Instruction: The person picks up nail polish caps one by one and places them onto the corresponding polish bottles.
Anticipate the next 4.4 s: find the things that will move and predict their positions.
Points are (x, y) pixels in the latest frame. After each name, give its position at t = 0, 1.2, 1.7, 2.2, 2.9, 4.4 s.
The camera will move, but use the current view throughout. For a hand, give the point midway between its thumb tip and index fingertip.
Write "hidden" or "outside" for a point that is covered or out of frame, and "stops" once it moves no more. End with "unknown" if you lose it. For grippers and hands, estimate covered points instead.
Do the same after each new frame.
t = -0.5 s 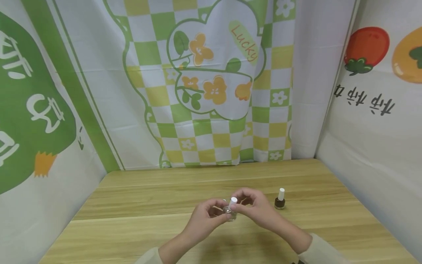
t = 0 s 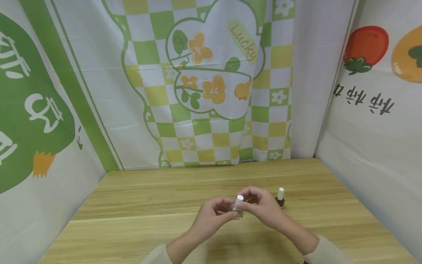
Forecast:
clear nail polish bottle with white cap: (238, 207) (251, 207) (254, 210) (255, 211) (255, 213) (255, 217)
left hand: (231, 207) (244, 207) (245, 210) (246, 211) (247, 213) (246, 217)
right hand: (231, 200) (243, 201) (245, 204) (247, 204) (247, 206) (246, 210)

